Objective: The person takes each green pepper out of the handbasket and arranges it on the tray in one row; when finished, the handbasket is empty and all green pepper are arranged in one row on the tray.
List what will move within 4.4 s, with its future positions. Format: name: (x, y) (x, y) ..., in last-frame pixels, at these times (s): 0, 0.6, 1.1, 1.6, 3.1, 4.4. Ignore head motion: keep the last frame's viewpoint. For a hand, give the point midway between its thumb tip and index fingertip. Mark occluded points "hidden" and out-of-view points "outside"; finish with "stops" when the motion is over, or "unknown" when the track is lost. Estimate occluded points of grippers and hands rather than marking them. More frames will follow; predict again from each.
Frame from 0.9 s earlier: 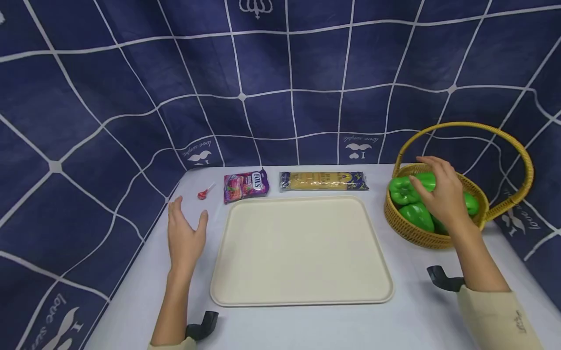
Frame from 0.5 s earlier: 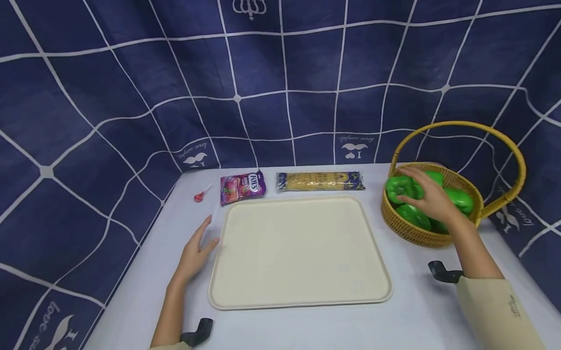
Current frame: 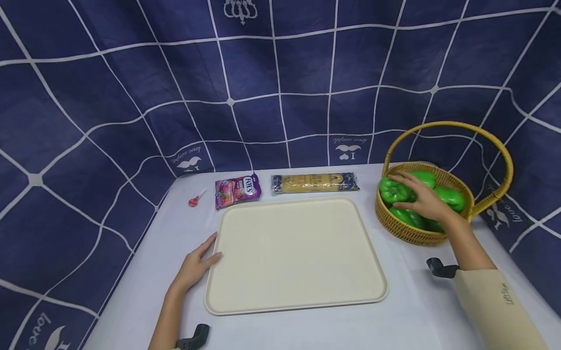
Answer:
green bell pepper: (394, 190) (395, 188) (395, 187) (355, 179) (245, 217) (220, 221)
left hand: (213, 246) (212, 249) (210, 252) (206, 264) (205, 269) (205, 268)
right hand: (391, 191) (391, 189) (396, 184) (357, 178) (240, 215) (216, 219)

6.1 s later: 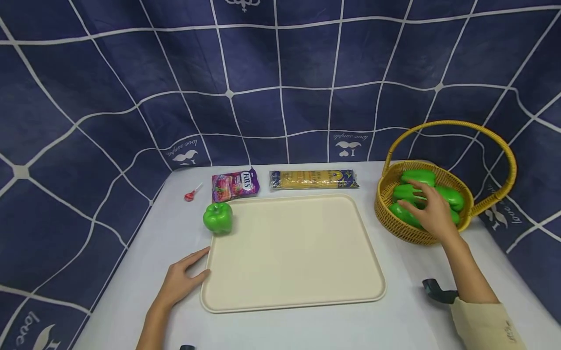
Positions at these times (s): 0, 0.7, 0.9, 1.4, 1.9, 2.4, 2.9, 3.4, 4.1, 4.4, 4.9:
green bell pepper: (406, 213) (406, 211) (405, 211) (406, 211) (410, 204) (391, 189) (316, 183) (268, 192) (253, 211) (247, 212) (243, 213)
right hand: (404, 191) (403, 201) (401, 203) (403, 203) (413, 198) (397, 189) (320, 183) (268, 191) (249, 211) (246, 209) (242, 211)

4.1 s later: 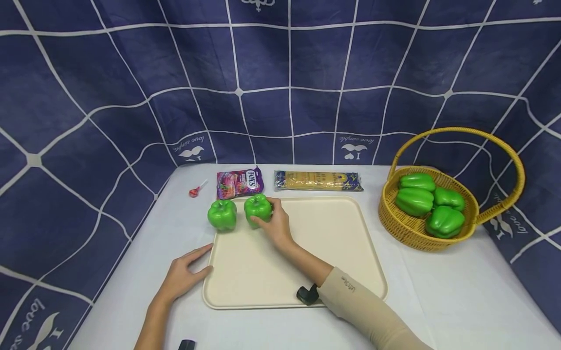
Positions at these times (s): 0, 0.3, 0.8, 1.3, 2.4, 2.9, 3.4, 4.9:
green bell pepper: (415, 201) (415, 201) (415, 201) (415, 201) (415, 201) (415, 201) (416, 200) (400, 195)
right hand: (254, 209) (251, 207) (247, 209) (249, 208) (390, 182) (425, 188) (423, 197) (402, 198)

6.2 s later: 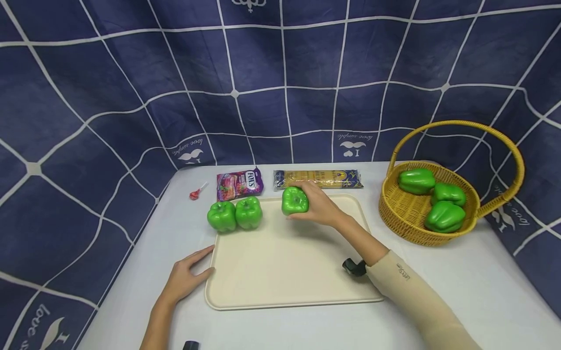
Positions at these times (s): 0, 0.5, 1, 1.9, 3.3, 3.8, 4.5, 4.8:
green bell pepper: (295, 201) (281, 210) (282, 209) (275, 211) stops
right hand: (285, 202) (272, 208) (274, 209) (268, 210) (296, 202) (371, 183) (426, 172) (425, 175)

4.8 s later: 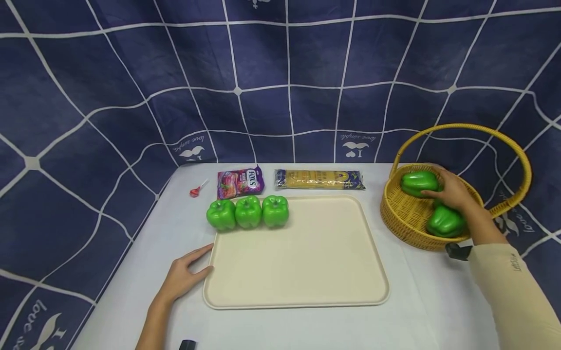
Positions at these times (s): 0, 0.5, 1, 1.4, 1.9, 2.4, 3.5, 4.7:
green bell pepper: (420, 183) (417, 185) (412, 189) (415, 192) (397, 199) (334, 201) (304, 211) (302, 211)
right hand: (428, 178) (424, 182) (420, 188) (423, 191) (402, 196) (329, 203) (297, 210) (322, 203)

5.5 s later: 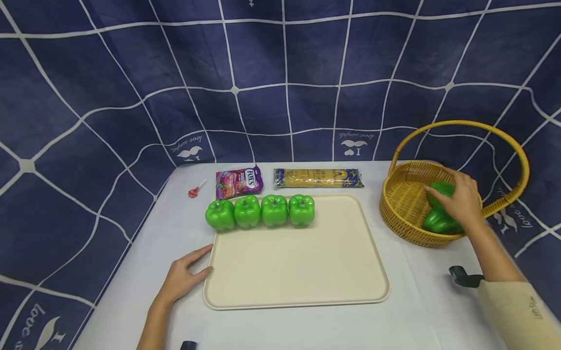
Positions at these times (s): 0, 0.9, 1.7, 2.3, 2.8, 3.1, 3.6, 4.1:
green bell pepper: (443, 193) (430, 192) (415, 191) (418, 185) (393, 195) (369, 199) (346, 204) (335, 214)
right hand: (438, 178) (435, 188) (418, 188) (421, 187) (397, 196) (373, 199) (339, 203) (328, 211)

